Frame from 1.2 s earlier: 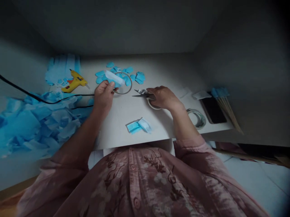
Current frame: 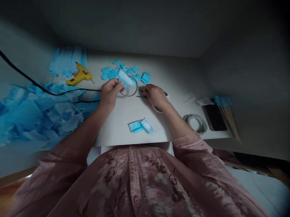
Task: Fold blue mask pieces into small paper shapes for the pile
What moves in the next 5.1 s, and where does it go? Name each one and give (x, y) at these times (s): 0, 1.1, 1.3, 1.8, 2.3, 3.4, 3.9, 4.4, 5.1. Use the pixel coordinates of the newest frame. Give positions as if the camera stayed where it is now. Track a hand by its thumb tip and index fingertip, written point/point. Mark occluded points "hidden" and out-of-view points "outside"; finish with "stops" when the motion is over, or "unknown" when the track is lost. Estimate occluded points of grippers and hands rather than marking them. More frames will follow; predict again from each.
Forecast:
thin white tape roll: (129, 86) (131, 96) stops
blue mask piece: (126, 79) (134, 89) (134, 90) (135, 89) (136, 90) (136, 94) (136, 97) (136, 94) (136, 97)
small white tape piece: hidden hidden hidden hidden hidden hidden hidden (147, 65) (137, 77)
left hand: (126, 80)/(121, 86) (134, 90)/(130, 93) (134, 91)/(130, 93) (134, 93)/(130, 96) (136, 94)/(131, 96) (136, 97)/(130, 99) (136, 97)/(133, 97) (136, 96)/(131, 99) (137, 97)/(134, 98)
right hand: (146, 91)/(144, 93) (141, 94)/(138, 72) (138, 95)/(135, 75) (137, 95)/(142, 71) (137, 94)/(141, 72) (139, 94)/(141, 70) (139, 96)/(133, 82) (140, 95)/(144, 69) (139, 96)/(132, 81)

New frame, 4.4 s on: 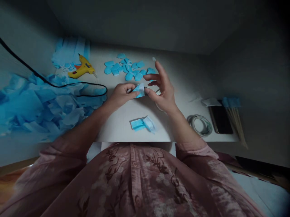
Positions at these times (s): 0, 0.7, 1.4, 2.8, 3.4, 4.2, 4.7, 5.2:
small white tape piece: (154, 59) (142, 71) (141, 74) (147, 84) hidden hidden hidden (146, 88)
right hand: (144, 91)/(151, 63) (143, 93)/(137, 76) (145, 92)/(141, 75) (152, 81)/(150, 82) (140, 91)/(144, 91) (144, 88)/(145, 90) (142, 92)/(140, 92) (147, 87)/(147, 89)

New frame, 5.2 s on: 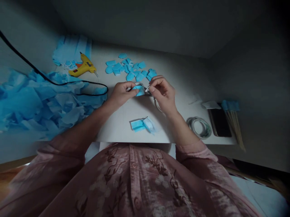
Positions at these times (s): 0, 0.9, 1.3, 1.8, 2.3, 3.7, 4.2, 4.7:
thin white tape roll: (135, 90) (135, 91) (135, 91) (136, 90) (135, 91) (136, 92) (130, 88) (128, 88)
left hand: (138, 91)/(135, 93) (140, 93)/(137, 93) (140, 93)/(137, 94) (140, 93)/(137, 94) (139, 92)/(136, 94) (140, 88)/(138, 94) (137, 87)/(135, 89) (136, 84)/(135, 87)
right hand: (148, 88)/(149, 90) (146, 86)/(145, 92) (140, 92)/(145, 91) (142, 93)/(143, 81) (147, 88)/(143, 80) (144, 91)/(142, 82) (163, 80)/(161, 80) (159, 89)/(155, 89)

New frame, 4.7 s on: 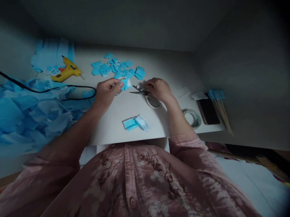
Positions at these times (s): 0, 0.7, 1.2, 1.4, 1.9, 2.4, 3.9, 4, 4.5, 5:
thin white tape roll: (116, 88) (115, 88) (116, 89) (117, 90) (123, 89) (123, 90) (121, 90) (120, 89) (120, 88) (116, 86)
blue mask piece: (126, 84) (126, 84) (127, 85) (128, 88) (129, 92) (130, 93) (130, 86) (130, 86) (130, 88) (124, 81)
small white tape piece: (138, 87) (138, 87) (141, 82) (137, 83) (130, 93) hidden hidden hidden hidden hidden
left hand: (123, 83)/(122, 86) (121, 82)/(121, 87) (123, 83)/(122, 88) (125, 86)/(125, 89) (127, 90)/(126, 93) (127, 90)/(127, 94) (129, 91)/(125, 92) (127, 90)/(123, 92) (126, 89)/(124, 91) (121, 84)/(118, 88)
right hand: (148, 86)/(144, 87) (141, 86)/(140, 87) (144, 82)/(143, 83) (139, 82)/(140, 84) (133, 91)/(133, 94) (133, 91)/(133, 95) (132, 86)/(131, 76) (133, 86)/(131, 76) (129, 90)/(128, 79) (148, 78)/(145, 76)

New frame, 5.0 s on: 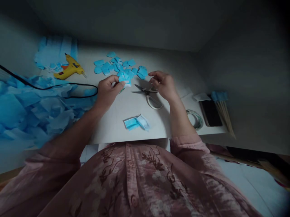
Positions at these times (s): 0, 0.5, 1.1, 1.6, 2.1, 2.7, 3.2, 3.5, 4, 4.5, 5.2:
thin white tape roll: (117, 85) (116, 84) (117, 85) (121, 89) (119, 88) (117, 87) (117, 86) (118, 87) (123, 89) (124, 89) (127, 91)
blue mask piece: (126, 80) (125, 79) (127, 81) (131, 87) (130, 88) (129, 85) (129, 85) (130, 87) (132, 89) (133, 90) (134, 92)
small white tape piece: hidden hidden hidden hidden hidden hidden hidden (144, 86) (138, 91) (136, 93) hidden
left hand: (123, 83)/(120, 87) (123, 82)/(120, 86) (125, 85)/(122, 88) (129, 90)/(125, 92) (127, 88)/(124, 90) (125, 86)/(123, 88) (126, 86)/(123, 88) (127, 87)/(124, 89) (128, 90)/(126, 92) (129, 92)/(127, 94) (130, 94)/(129, 96)
right hand: (150, 77)/(147, 75) (146, 88)/(142, 88) (139, 80)/(137, 82) (130, 90)/(128, 80) (137, 83)/(133, 76) (148, 87)/(147, 90) (148, 88)/(146, 89) (147, 85)/(147, 87) (138, 90)/(142, 90) (139, 94)/(139, 94) (139, 93)/(137, 93)

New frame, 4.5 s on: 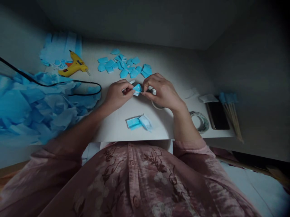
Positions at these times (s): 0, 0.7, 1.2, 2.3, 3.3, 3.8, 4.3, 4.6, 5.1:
white-handled scissors: (153, 93) (153, 93) (153, 93) (153, 93) (153, 93) (153, 93) (156, 99) (193, 96) (215, 102)
thin white tape roll: (128, 88) (130, 90) (131, 90) (127, 87) (124, 84) (123, 81) (130, 75) (144, 83) (156, 88)
blue mask piece: (137, 89) (138, 91) (138, 90) (151, 71) (153, 72) stops
left hand: (132, 91)/(131, 93) (134, 93)/(133, 95) (134, 92)/(133, 94) (128, 81)/(131, 76) (126, 80)/(129, 71) (126, 80)/(130, 72) (129, 76)/(132, 69) (145, 90)/(153, 87) (152, 94)/(159, 86)
right hand: (143, 93)/(143, 93) (144, 93)/(141, 93) (142, 92)/(139, 82) (151, 77)/(154, 62) unknown

